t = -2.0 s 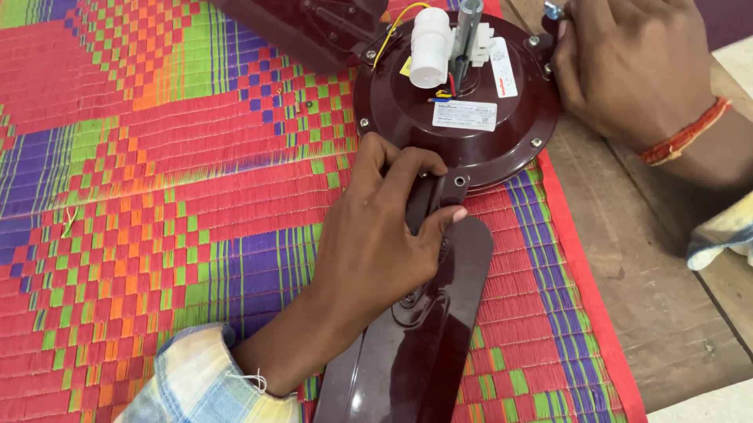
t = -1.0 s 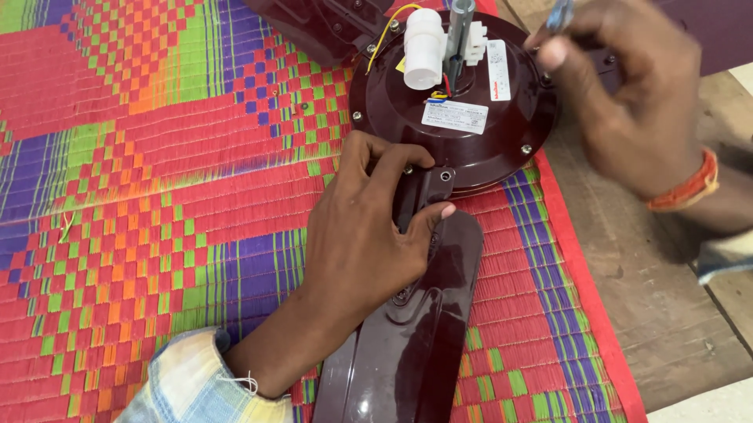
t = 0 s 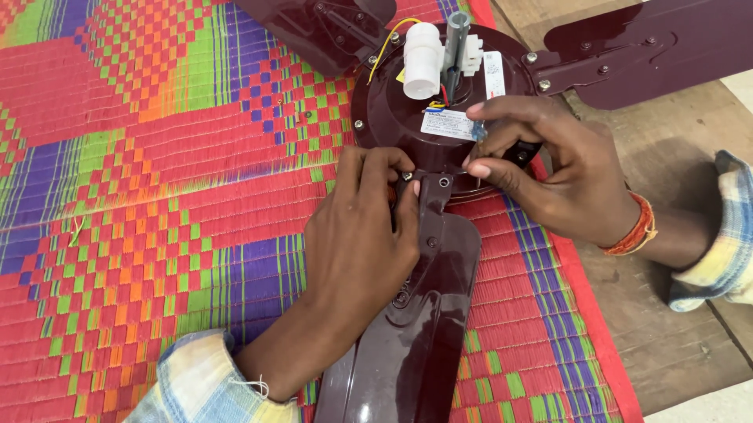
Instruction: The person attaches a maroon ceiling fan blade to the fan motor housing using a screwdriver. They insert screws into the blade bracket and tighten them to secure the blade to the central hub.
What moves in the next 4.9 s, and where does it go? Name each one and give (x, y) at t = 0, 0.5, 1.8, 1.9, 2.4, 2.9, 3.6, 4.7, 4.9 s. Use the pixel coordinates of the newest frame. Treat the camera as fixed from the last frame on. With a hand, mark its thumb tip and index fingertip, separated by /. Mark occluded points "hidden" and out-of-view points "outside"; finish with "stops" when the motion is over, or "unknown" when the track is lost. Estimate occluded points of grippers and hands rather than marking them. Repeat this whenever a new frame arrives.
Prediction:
small blue-handled screwdriver: (478, 134) (479, 153) (474, 171) (474, 173) (457, 185) (465, 178) (512, 100) (487, 151) (481, 148)
left hand: (411, 183)/(399, 165) (407, 179)/(398, 159) (461, 237)/(423, 179) (461, 237)/(423, 180) (462, 232)/(424, 176) (464, 230)/(426, 171) (464, 227)/(425, 174) (461, 225)/(426, 168) (458, 222)/(423, 167)
right hand: (476, 166)/(477, 110) (484, 174)/(489, 132) (468, 181)/(450, 160) (467, 182)/(451, 161) (461, 195)/(447, 174) (465, 185)/(458, 169) (515, 112)/(524, 67) (483, 162)/(480, 132) (476, 160)/(480, 131)

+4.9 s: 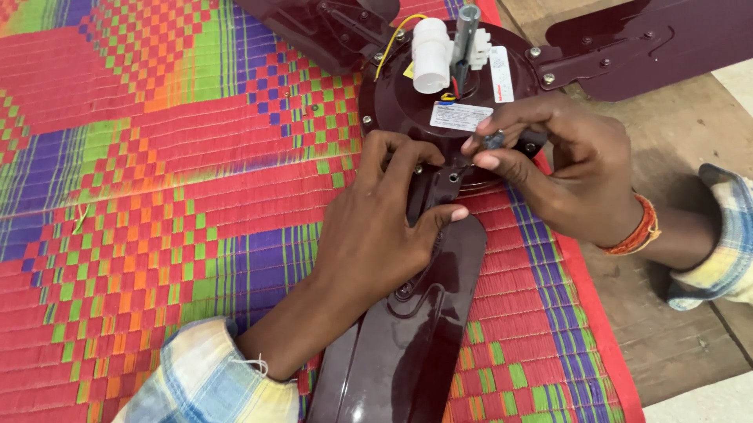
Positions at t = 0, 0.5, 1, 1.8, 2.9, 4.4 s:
small blue-handled screwdriver: (489, 142) (440, 130) (443, 132) (431, 136) (422, 135) (428, 139)
left hand: (464, 215)/(430, 161) (395, 166)/(403, 141) (389, 171)/(404, 147) (443, 139)/(418, 115) (426, 130)/(432, 123) (430, 143)/(458, 145)
right hand: (484, 154)/(488, 125) (452, 131)/(423, 115) (452, 134)/(423, 116) (432, 152)/(429, 125) (420, 152)/(455, 149) (417, 139)/(442, 123)

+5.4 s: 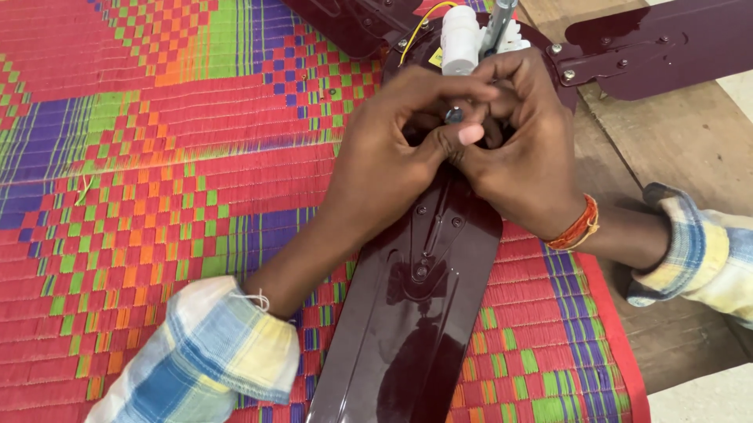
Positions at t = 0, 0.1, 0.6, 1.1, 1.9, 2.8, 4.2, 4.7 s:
small blue-handled screwdriver: (453, 116) (457, 114) (452, 114) (452, 121) (449, 118) (454, 102) (471, 109) (471, 105)
left hand: (484, 127)/(489, 88) (477, 114)/(455, 92) (472, 122)/(448, 103) (463, 123)/(450, 114) (438, 122)/(457, 119) (442, 114)/(446, 92) (455, 138)/(458, 121) (447, 139)/(454, 124)
right hand: (445, 124)/(479, 86) (441, 122)/(484, 96) (443, 131)/(489, 125) (439, 141)/(488, 135) (450, 140)/(472, 125) (455, 130)/(460, 69) (470, 120)/(484, 99) (482, 120)/(492, 98)

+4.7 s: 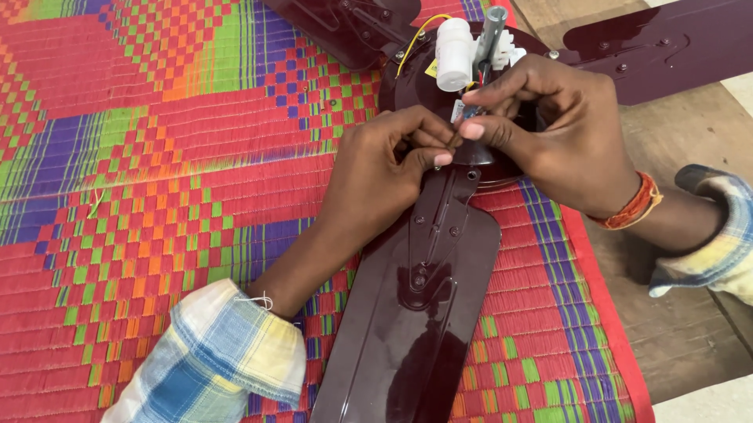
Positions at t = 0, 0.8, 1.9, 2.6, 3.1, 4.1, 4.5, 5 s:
small blue-handled screwdriver: (467, 116) (468, 125) (464, 142) (465, 134) (465, 136) (462, 137) (455, 144) (449, 147)
maroon fan blade: (416, 307) (416, 307) (416, 307) (416, 307) (416, 307) (416, 307) (406, 307) (380, 300)
right hand: (478, 131)/(488, 109) (462, 132)/(484, 122) (469, 136)/(455, 137) (474, 129)/(451, 133) (468, 133)/(444, 138) (472, 128)/(449, 135) (475, 141)/(446, 143) (438, 155)/(441, 145)

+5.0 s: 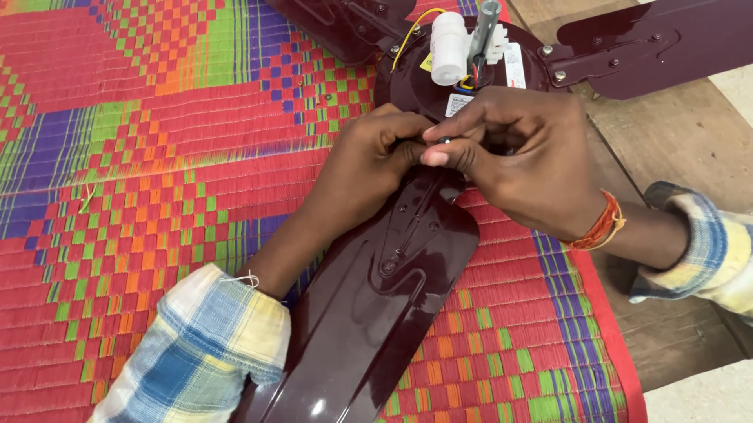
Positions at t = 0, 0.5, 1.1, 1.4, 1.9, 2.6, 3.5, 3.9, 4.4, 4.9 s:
small blue-handled screwdriver: (445, 141) (445, 140) (448, 129) (452, 130) (453, 130) (458, 127) (454, 122) (453, 136) hidden hidden
maroon fan blade: (376, 295) (407, 297) (426, 298) (425, 300) (423, 300) (421, 300) (426, 305) stops
left hand: (432, 149)/(437, 136) (441, 151)/(443, 127) (440, 153)/(442, 119) (431, 152)/(440, 123) (438, 157)/(438, 135) (439, 155)/(448, 140) (418, 117)/(431, 90) (466, 130)/(453, 114) (464, 124)/(442, 125) (474, 130)/(447, 138)
right hand: (434, 149)/(437, 138) (430, 146)/(440, 141) (436, 136)/(448, 134) (442, 136)/(449, 130) (461, 123)/(444, 133) (478, 119)/(442, 134) (440, 143)/(464, 122) (442, 146)/(466, 128) (445, 152)/(460, 138) (458, 155)/(463, 142)

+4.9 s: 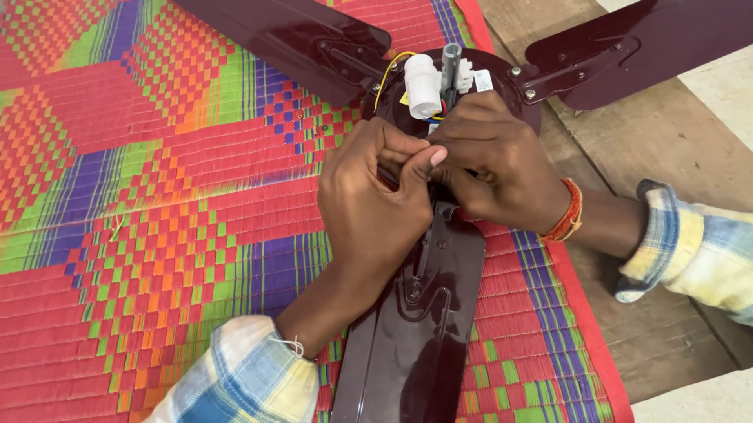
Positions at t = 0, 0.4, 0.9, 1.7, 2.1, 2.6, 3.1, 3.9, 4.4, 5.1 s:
small blue-handled screwdriver: hidden hidden hidden (432, 158) (424, 160) (450, 134) (486, 104) (472, 111) (474, 109) (500, 56)
maroon fan blade: (409, 320) (409, 320) (409, 320) (409, 320) (409, 320) (409, 320) (409, 320) (417, 314) (366, 310) (410, 301)
small silver screw: hidden hidden hidden hidden hidden (418, 177) (418, 177) (418, 177) (418, 177) (461, 172)
left hand: (440, 147)/(415, 156) (440, 149)/(417, 162) (431, 157)/(418, 150) (456, 159)/(438, 149) (454, 158)/(428, 154) (432, 156)/(429, 128) (399, 144)/(406, 130) (407, 180)/(368, 148) (371, 198)/(363, 197) (413, 195)/(404, 191)
right hand: (432, 169)/(434, 158) (445, 163)/(431, 159) (427, 174)/(426, 161) (439, 170)/(435, 156) (442, 175)/(429, 163) (436, 158)/(435, 153) (474, 133)/(457, 131) (463, 139)/(454, 143) (461, 134)/(463, 145) (496, 88)/(482, 93)

